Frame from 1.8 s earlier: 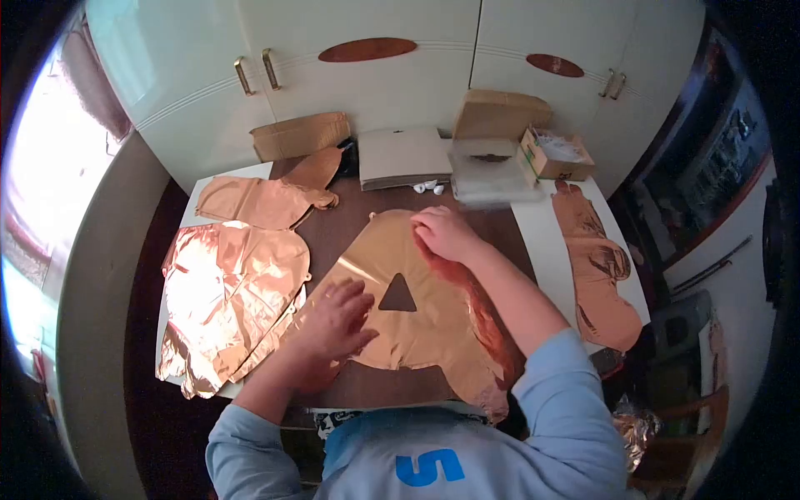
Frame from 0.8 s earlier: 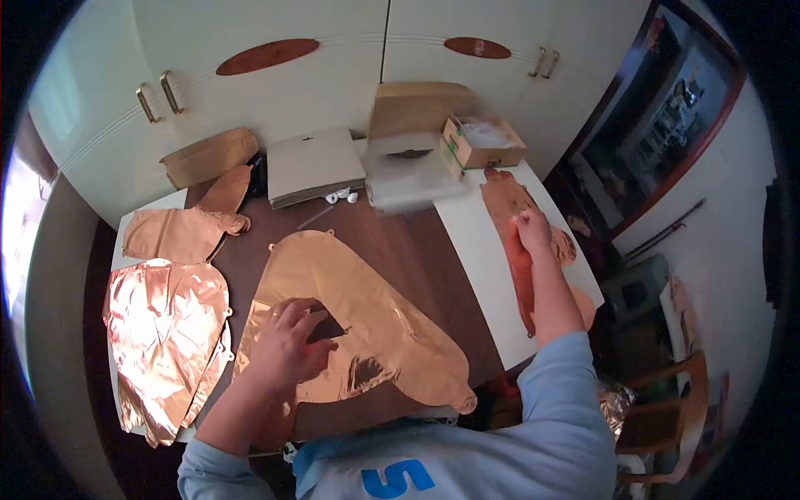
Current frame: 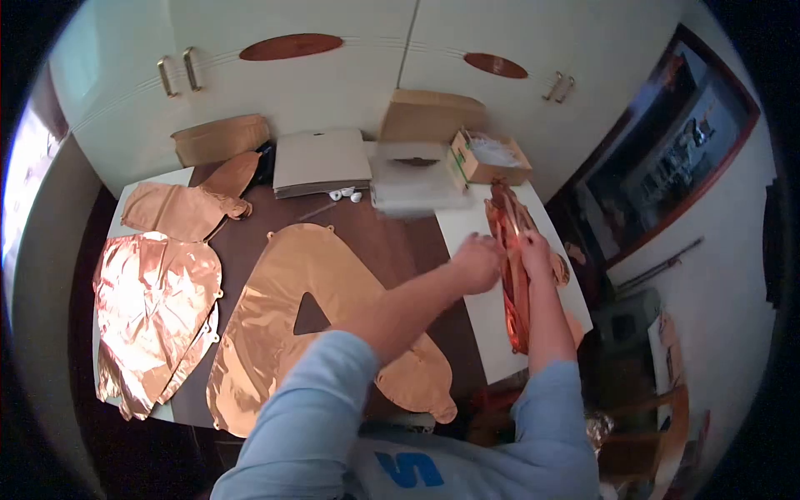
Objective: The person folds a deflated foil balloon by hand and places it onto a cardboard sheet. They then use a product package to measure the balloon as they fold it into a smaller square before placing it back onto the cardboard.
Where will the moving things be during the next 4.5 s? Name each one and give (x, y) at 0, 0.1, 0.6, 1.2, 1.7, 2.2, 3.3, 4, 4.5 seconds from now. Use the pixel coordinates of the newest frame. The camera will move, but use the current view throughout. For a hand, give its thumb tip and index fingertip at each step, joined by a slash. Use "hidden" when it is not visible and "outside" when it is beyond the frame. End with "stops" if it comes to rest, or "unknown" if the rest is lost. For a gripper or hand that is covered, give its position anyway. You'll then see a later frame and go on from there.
rose-gold foil balloon with round lobes: (515, 269) (516, 269) (606, 296) (654, 293) (317, 302) stops
left hand: (494, 276)/(494, 259) (511, 280)/(508, 252) (513, 288)/(506, 239) (508, 257)/(496, 225) (264, 326)/(255, 308) (236, 223)/(237, 214) (225, 194)/(223, 192) (222, 204)/(224, 196) (226, 197)/(223, 191)
right hand: (517, 234)/(521, 236) (525, 233)/(525, 235) (647, 272)/(639, 268) (622, 249)/(612, 249) (289, 232)/(301, 237) (316, 274)/(312, 249) (247, 213)/(249, 211) (238, 206)/(243, 204) (241, 210)/(243, 209)

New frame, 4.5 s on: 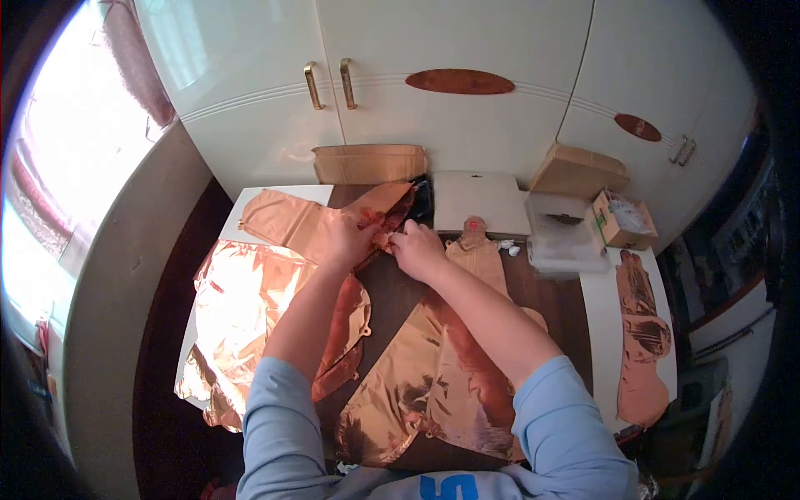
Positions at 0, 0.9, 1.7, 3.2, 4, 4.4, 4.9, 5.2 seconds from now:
rose-gold foil balloon with round lobes: (469, 347) (469, 347) (469, 347) (469, 347) (469, 347) (516, 338) (515, 336) (510, 351)
long branched rose-gold foil balloon: (321, 231) (222, 170) (363, 169) (471, 378) (467, 382) (474, 379) stops
left hand: (378, 228)/(372, 220) (170, 89)/(168, 89) (441, 393)/(453, 352) (425, 408)/(431, 364) (453, 406)/(454, 365) (475, 387)/(476, 343) stops
right hand: (395, 246)/(395, 244) (377, 247)/(379, 235) (401, 106)/(414, 104) (507, 449)/(507, 434) (537, 385)/(550, 366) (523, 342)/(534, 335) (522, 343)/(533, 337) (506, 347)/(512, 326)

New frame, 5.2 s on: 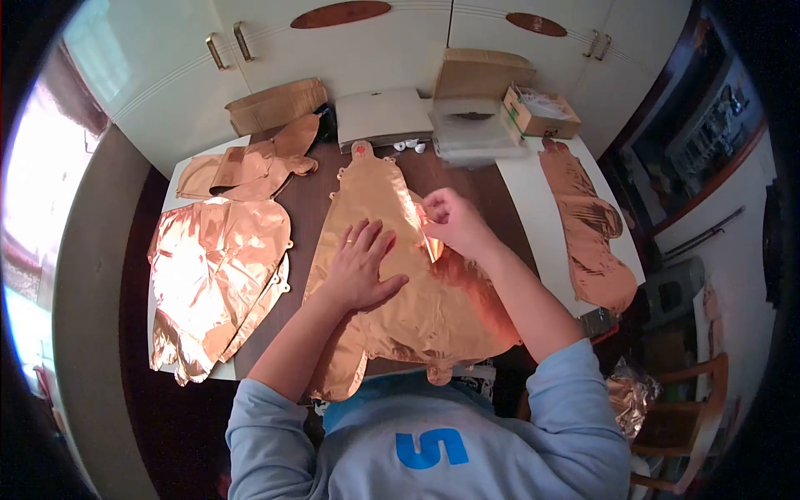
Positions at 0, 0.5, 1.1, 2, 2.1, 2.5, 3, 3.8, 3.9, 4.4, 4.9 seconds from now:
rose-gold foil balloon with round lobes: (422, 230) (402, 236) (410, 239) stops
long branched rose-gold foil balloon: (410, 285) (408, 292) (412, 294) (419, 305) (421, 305) (419, 303) (407, 302) (402, 298) stops
left hand: (402, 279)/(390, 231) (403, 278)/(387, 230) (402, 286)/(400, 248) (406, 297)/(401, 252) (405, 297)/(401, 252) (409, 300)/(400, 251) (390, 279)/(398, 252) (405, 293)/(397, 250) stops
right hand: (421, 229)/(423, 209) (416, 246)/(411, 215) (431, 248)/(433, 212) (480, 346)/(473, 362) (484, 343)/(476, 352) (462, 358)/(472, 349) (448, 360)/(443, 345) (448, 333)/(443, 302) (448, 333)/(442, 302) (443, 376)/(443, 320) (448, 358)/(437, 337)

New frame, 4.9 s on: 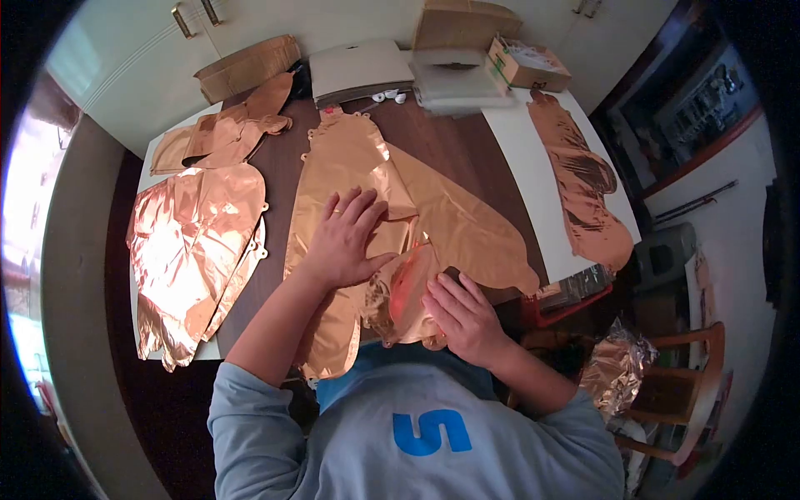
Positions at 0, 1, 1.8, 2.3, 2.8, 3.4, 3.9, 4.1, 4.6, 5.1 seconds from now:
rose-gold letter A foil balloon: (456, 222) (456, 222) (456, 222) (456, 222) (432, 225) (438, 221) (376, 231) (388, 241) (386, 248) (388, 248)
long branched rose-gold foil balloon: (391, 250) (390, 249) (392, 253) (396, 254) (390, 252) (390, 249) (340, 182) (344, 179) (344, 176) (334, 155)
left hand: (393, 256)/(381, 203) (393, 256)/(383, 203) (403, 269)/(383, 201) (400, 274)/(382, 201) (399, 275)/(379, 201) (399, 273)/(381, 203) (384, 262)/(372, 203) (382, 258)/(375, 203) (375, 258)/(373, 203) (384, 191)/(385, 170)
right hand: (440, 319)/(428, 296) (448, 289)/(442, 262) (436, 303)/(427, 268) (457, 285)/(470, 230) (489, 246)/(499, 242) (498, 244)/(515, 239) (410, 275)/(406, 261) (427, 217)/(426, 185) (406, 237)/(406, 190) (405, 238)/(407, 190)

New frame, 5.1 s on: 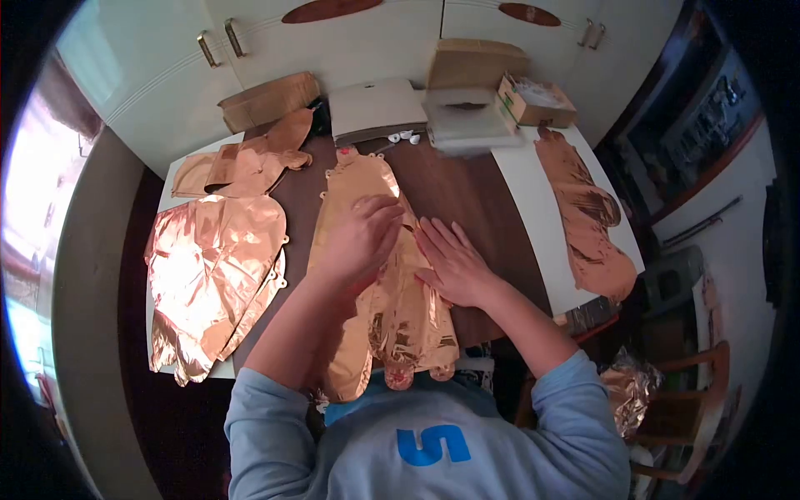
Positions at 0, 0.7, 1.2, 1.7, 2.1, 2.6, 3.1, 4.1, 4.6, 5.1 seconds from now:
rose-gold letter A foil balloon: (402, 285) (397, 277) (393, 279) (391, 282) (387, 280) (384, 281) (392, 280) stops
long branched rose-gold foil balloon: (352, 194) (372, 189) (369, 195) (367, 197) (368, 196) (363, 197) (367, 184) (346, 190) (342, 195) (345, 197)
left hand: (399, 231)/(400, 211) (380, 213)/(360, 188) (376, 217)/(354, 186) (354, 215)/(344, 180) (360, 213)/(351, 180) (364, 216)/(349, 192) (372, 208)/(364, 184) (401, 221)/(401, 199) (402, 214)/(394, 192) (404, 215)/(397, 192)

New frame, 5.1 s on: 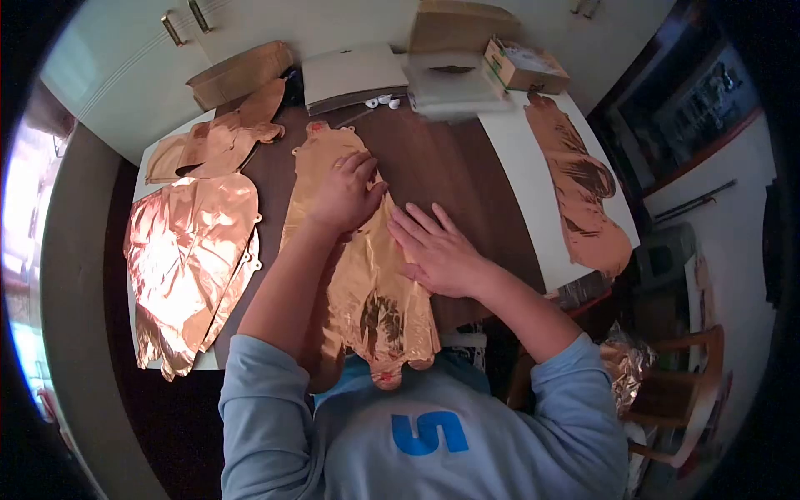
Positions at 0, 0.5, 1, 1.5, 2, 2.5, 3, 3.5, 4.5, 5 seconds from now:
rose-gold letter A foil balloon: (372, 260) (367, 261) (368, 257) (361, 246) (357, 253) (352, 260) (357, 254) (358, 253) (356, 250) (353, 245)
long branched rose-gold foil balloon: (319, 169) (316, 164) (308, 174) (346, 179) (336, 183) (324, 188) (326, 178) (322, 177) stops
left hand: (383, 185)/(375, 161) (386, 188)/(373, 156) (391, 191)/(348, 140) (362, 134)/(326, 104) (278, 379)/(267, 378) (395, 357)/(387, 344) (354, 295)/(332, 248) (357, 296)/(334, 247) (312, 224)/(312, 207) (320, 230)/(303, 192)

